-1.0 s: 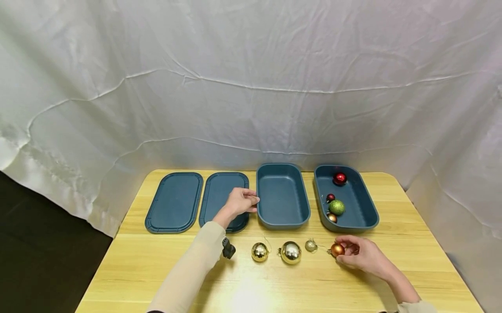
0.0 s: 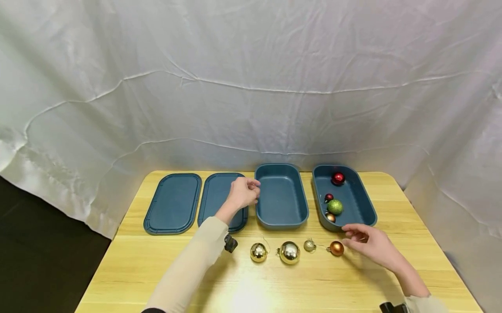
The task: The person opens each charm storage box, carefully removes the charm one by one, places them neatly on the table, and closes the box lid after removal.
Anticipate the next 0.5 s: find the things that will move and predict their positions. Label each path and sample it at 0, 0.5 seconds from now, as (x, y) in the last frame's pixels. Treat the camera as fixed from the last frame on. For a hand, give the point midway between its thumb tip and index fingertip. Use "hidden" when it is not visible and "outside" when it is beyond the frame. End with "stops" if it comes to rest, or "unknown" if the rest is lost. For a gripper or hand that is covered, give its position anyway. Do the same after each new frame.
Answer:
left hand: (262, 188) (299, 194)
right hand: (342, 235) (347, 210)

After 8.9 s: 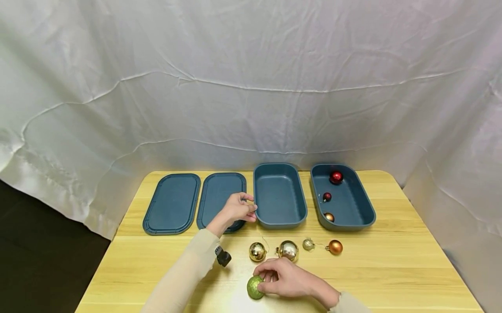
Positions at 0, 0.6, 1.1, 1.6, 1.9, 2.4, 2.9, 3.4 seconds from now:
left hand: (258, 204) (258, 204) (258, 204) (258, 204) (258, 204) (259, 195) (289, 193) (313, 194)
right hand: (257, 282) (256, 281) (257, 280) (257, 280) (258, 280) (268, 263) (300, 224) (327, 202)

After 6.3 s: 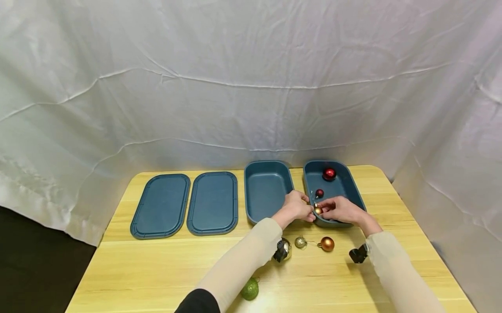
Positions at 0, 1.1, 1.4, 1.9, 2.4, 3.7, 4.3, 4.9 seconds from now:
copper orange bauble: (318, 210) (321, 214) (313, 223) (296, 244) (286, 264) (283, 290) stops
left hand: (313, 205) (302, 201) (278, 198) (250, 199) (247, 203) stops
right hand: (320, 212) (323, 214) (315, 225) (297, 246) (287, 267) (286, 293) stops

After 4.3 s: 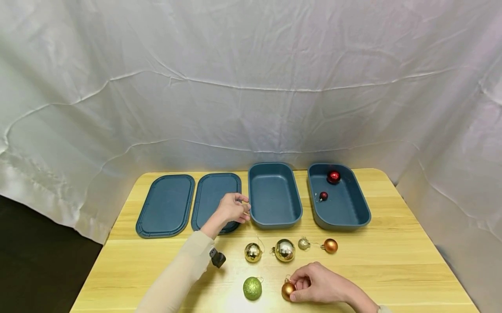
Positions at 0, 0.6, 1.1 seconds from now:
left hand: (251, 204) (251, 203) (261, 194)
right hand: (292, 295) (292, 293) (299, 275)

